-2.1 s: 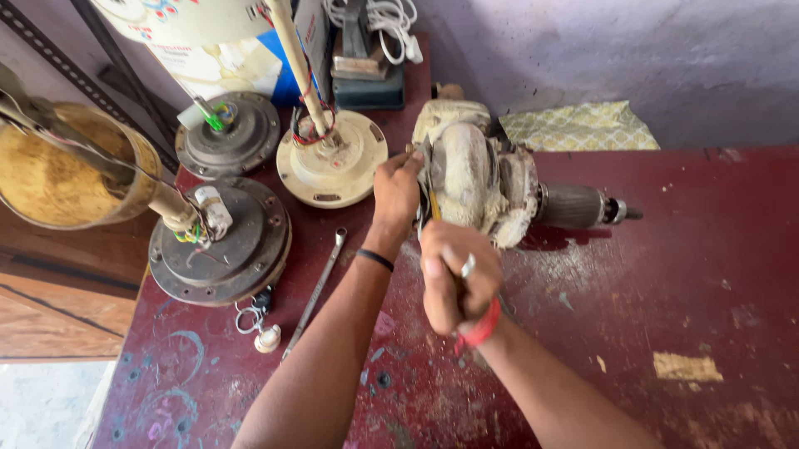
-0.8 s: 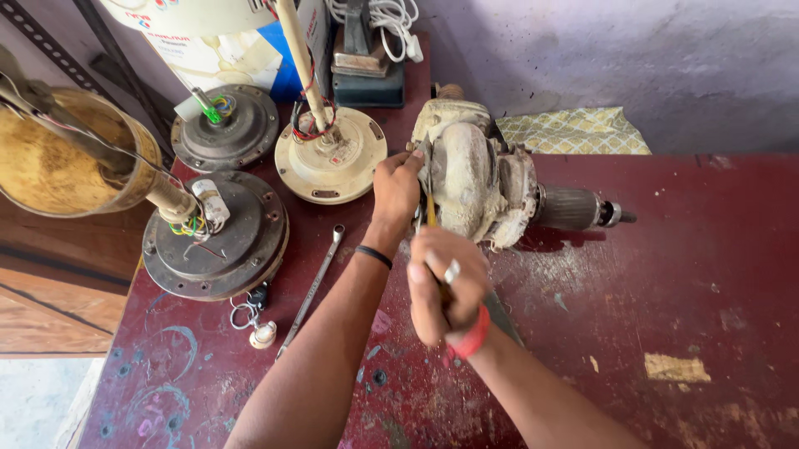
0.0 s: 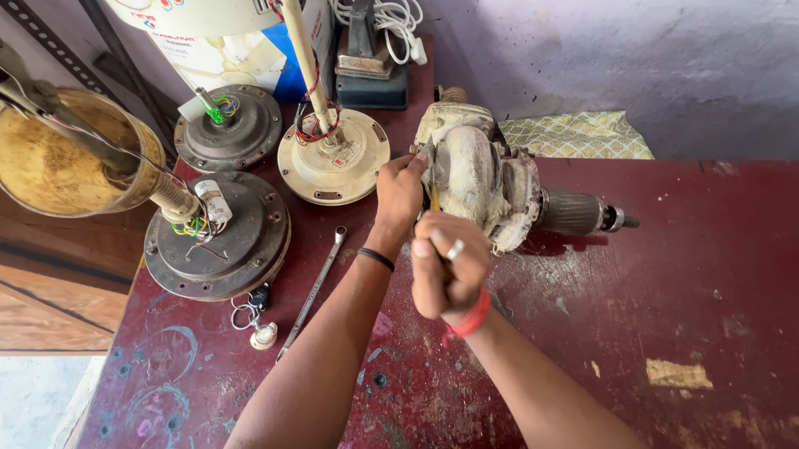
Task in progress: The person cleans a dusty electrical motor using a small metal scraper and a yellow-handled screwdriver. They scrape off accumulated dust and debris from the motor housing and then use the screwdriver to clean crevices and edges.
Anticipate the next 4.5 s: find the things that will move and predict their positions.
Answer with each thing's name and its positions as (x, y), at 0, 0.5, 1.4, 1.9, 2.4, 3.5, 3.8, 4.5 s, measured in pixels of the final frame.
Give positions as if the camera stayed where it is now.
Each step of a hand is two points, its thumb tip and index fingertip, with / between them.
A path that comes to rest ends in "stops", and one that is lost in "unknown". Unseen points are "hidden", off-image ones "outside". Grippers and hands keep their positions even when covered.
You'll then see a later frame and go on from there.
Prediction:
yellow-handled screwdriver: (437, 227) (443, 245) (443, 241) (445, 220) (447, 231) (437, 250) (442, 240) (447, 238)
right hand: (417, 251)/(436, 275) (433, 251)/(444, 280) (443, 243)/(451, 264) (447, 242)/(453, 272) (435, 244)/(449, 271) (427, 254)/(436, 272) (438, 242)/(442, 269) (442, 241)/(443, 272)

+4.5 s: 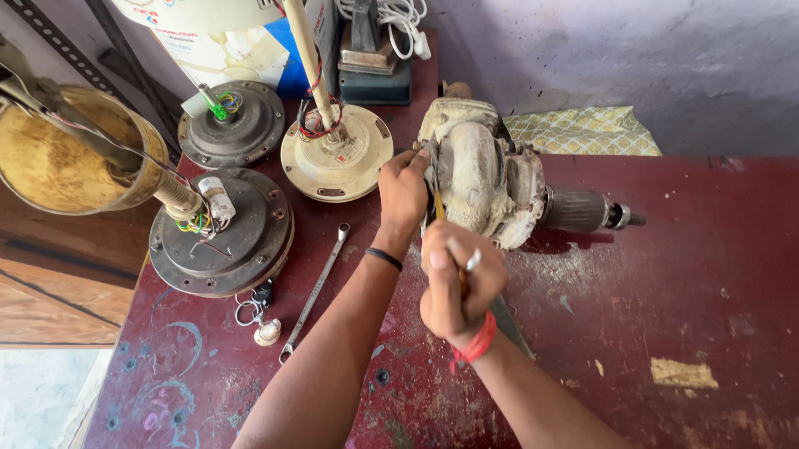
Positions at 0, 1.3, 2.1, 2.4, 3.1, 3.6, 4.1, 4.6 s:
yellow-handled screwdriver: (446, 233) (448, 238) (440, 214) (442, 213) (441, 232) (442, 223) (449, 221) (441, 240)
right hand: (441, 236)/(442, 267) (437, 241)/(440, 268) (427, 236)/(440, 259) (426, 238)/(439, 260) (434, 239)/(438, 262) (434, 235)/(445, 261) (443, 242)/(449, 266) (422, 259)/(438, 280)

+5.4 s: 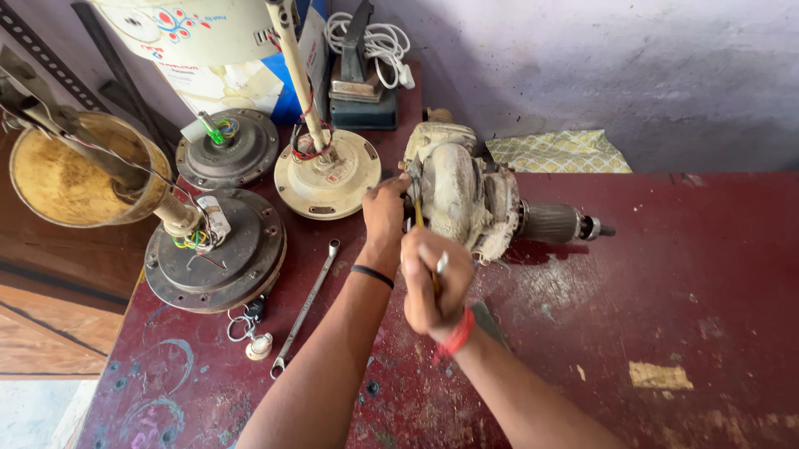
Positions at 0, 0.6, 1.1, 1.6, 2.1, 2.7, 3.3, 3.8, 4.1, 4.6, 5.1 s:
right hand: (416, 243)/(419, 261) (415, 250)/(421, 272) (418, 251)/(428, 271) (422, 247)/(426, 274) (413, 246)/(425, 271) (416, 249)/(419, 269) (414, 243)/(418, 264) (417, 250)/(424, 270) (416, 239)/(428, 265) (411, 246)/(418, 265) (424, 247)/(435, 271)

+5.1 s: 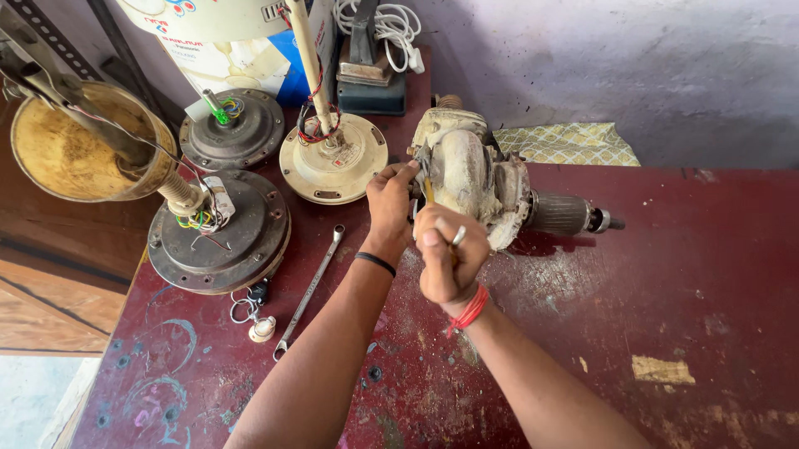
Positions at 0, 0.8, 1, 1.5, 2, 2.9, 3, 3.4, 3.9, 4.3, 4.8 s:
yellow-handled screwdriver: (436, 218) (440, 223) (437, 233) (437, 217) (442, 228) (439, 229) (440, 214) (432, 221) (438, 212) (432, 218) (549, 251)
left hand: (414, 166)/(417, 173) (414, 165)/(420, 167) (416, 160)/(415, 157) (414, 156)/(405, 155) (417, 155)/(407, 161) (416, 155)/(406, 165) (416, 156)/(405, 165) (417, 157)/(405, 168) (415, 158)/(404, 168) (415, 156)/(406, 162) (366, 162)/(409, 165)
right hand: (435, 239)/(443, 264) (432, 241)/(442, 263) (432, 248)/(444, 266) (430, 243)/(434, 263) (422, 240)/(433, 257) (435, 237)/(438, 260) (431, 241)/(435, 260) (421, 238)/(434, 254) (425, 237)/(435, 258) (429, 243)/(438, 266) (636, 263)/(613, 293)

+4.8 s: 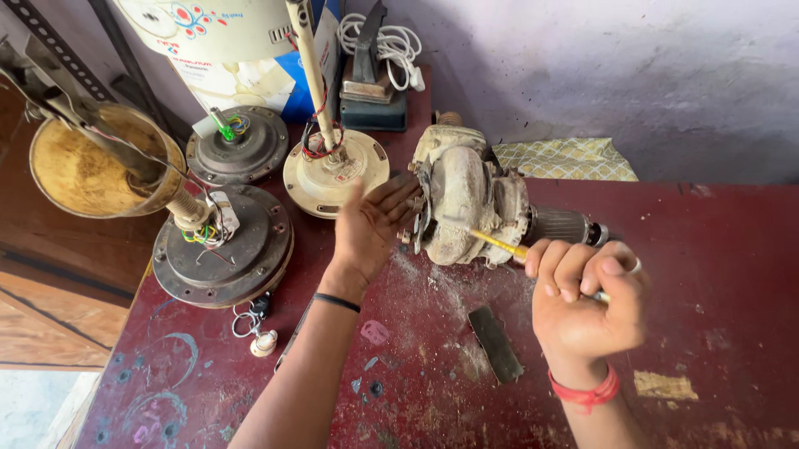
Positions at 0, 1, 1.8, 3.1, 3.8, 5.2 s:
yellow-handled screwdriver: (537, 259) (587, 341) (551, 337) (530, 237) (474, 225) (458, 228)
left hand: (362, 176)/(404, 179) (421, 145)/(408, 103) (431, 162)/(413, 120) (428, 218)/(409, 180) (429, 207)/(424, 190) (419, 202)/(413, 178)
right hand: (619, 270)/(599, 300) (639, 313)/(638, 349) (590, 306)/(593, 336) (546, 230)/(527, 222) (481, 222)/(475, 226) (465, 225)/(458, 242)

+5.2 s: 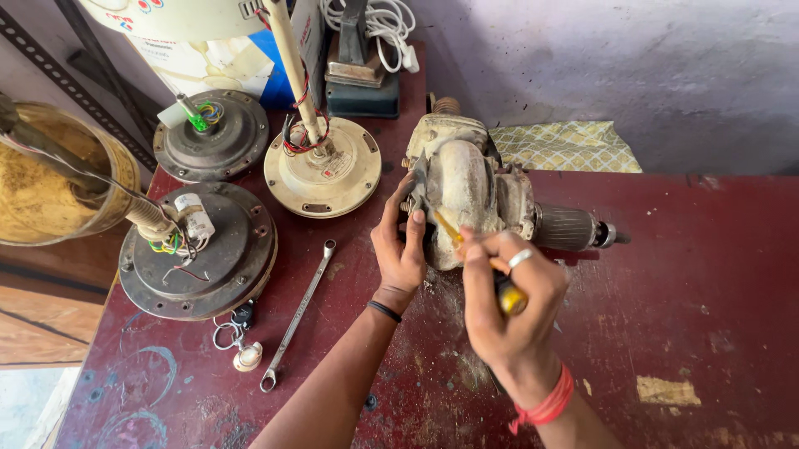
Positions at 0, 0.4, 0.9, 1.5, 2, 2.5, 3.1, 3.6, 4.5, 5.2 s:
yellow-handled screwdriver: (471, 253) (465, 277) (464, 269) (457, 281) (444, 269) (453, 282) (459, 285) (450, 286) (447, 276) (455, 288)
left hand: (420, 209)/(411, 178) (417, 193)/(408, 192) (412, 191)/(422, 192) stops
right hand: (479, 251)/(470, 269) (470, 268)/(465, 274) (466, 277)/(468, 284) (459, 286)/(454, 292) (444, 281)/(449, 303) (445, 274)/(444, 286) (455, 278)/(453, 300) (447, 279)/(448, 293) (445, 286)/(446, 303) (455, 282)/(454, 287)

